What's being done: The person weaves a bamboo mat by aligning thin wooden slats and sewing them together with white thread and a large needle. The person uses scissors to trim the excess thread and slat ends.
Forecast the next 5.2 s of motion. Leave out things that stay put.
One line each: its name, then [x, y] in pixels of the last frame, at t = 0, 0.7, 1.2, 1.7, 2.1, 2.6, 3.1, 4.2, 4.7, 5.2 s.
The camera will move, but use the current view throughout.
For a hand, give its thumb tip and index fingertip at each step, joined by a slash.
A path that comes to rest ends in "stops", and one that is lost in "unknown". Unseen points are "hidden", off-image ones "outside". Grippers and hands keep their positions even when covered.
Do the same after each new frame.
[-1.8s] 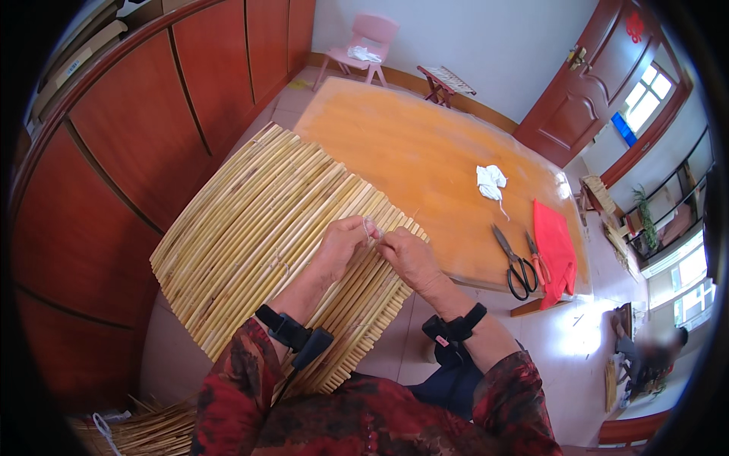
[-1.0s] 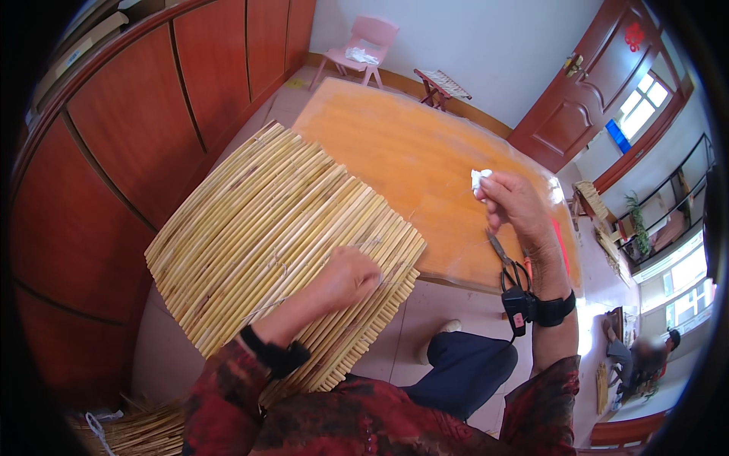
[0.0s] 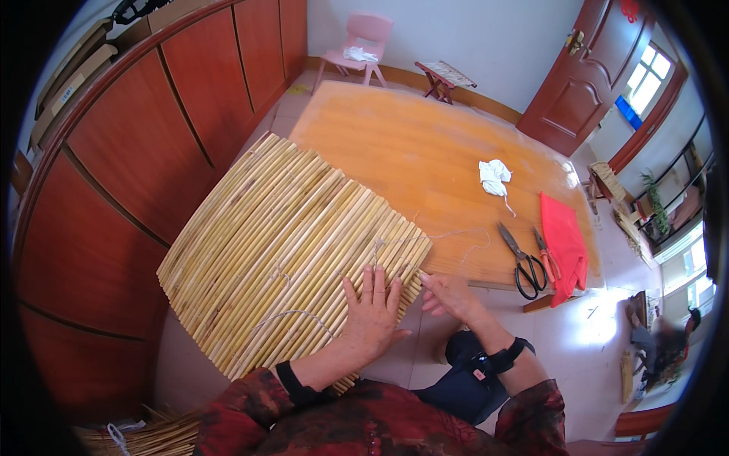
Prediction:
bamboo slat mat: [290, 258] [263, 258] [151, 228] [234, 128] [379, 238] [378, 265] [365, 259] [365, 257] [371, 258] [374, 256]
white thread with needle: [298, 313] [228, 367] [177, 403] [182, 368] [288, 327] [293, 329] [305, 305] [328, 207] hidden hidden
left hand: [403, 331]/[396, 281] [287, 314]/[257, 268] [111, 362]/[75, 318] [113, 351]/[78, 293] [290, 289]/[276, 248] [309, 303]/[298, 273] [314, 303]/[304, 275] [315, 303]/[306, 275] [314, 300]/[306, 270] [308, 302]/[298, 274]
right hand: [423, 275]/[421, 290] [318, 341]/[299, 301] [364, 299]/[353, 278] [390, 292]/[399, 246] [445, 284]/[451, 257] [371, 239]/[367, 228] [333, 203]/[329, 203] [376, 135]/[367, 135] [397, 114]/[387, 112] [414, 153]/[387, 142]

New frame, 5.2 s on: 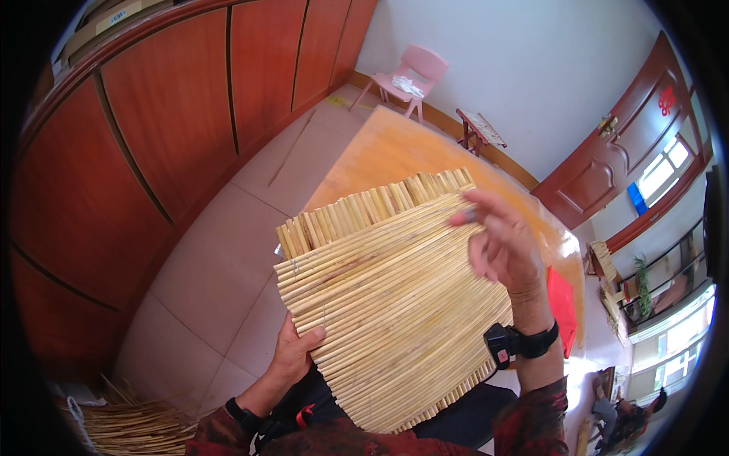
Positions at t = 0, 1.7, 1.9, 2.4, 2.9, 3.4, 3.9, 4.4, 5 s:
bamboo slat mat: [396, 296] [539, 273] [448, 322] [375, 311] [367, 298] [373, 297] [369, 293] [361, 292] [359, 296]
left hand: [324, 330]/[315, 297] [340, 386]/[360, 370] [363, 384]/[396, 376] [294, 385]/[313, 384] [281, 382]/[309, 379] [314, 379]/[337, 359] [391, 347]/[406, 316] [389, 341]/[406, 315] [392, 340]/[408, 314]
right hand: [492, 218]/[466, 199] [591, 308]/[553, 270] [532, 305]/[510, 291] [466, 371]/[464, 365] [417, 361]/[417, 356] [406, 356]/[409, 353] stops

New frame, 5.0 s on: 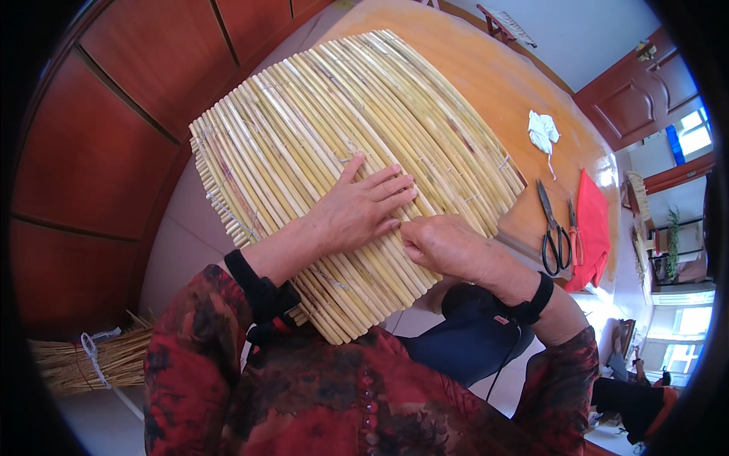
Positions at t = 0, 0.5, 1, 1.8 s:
right hand: [412, 248]/[417, 242] [411, 260]/[421, 259] [442, 280]/[437, 273] [414, 323]/[397, 305]

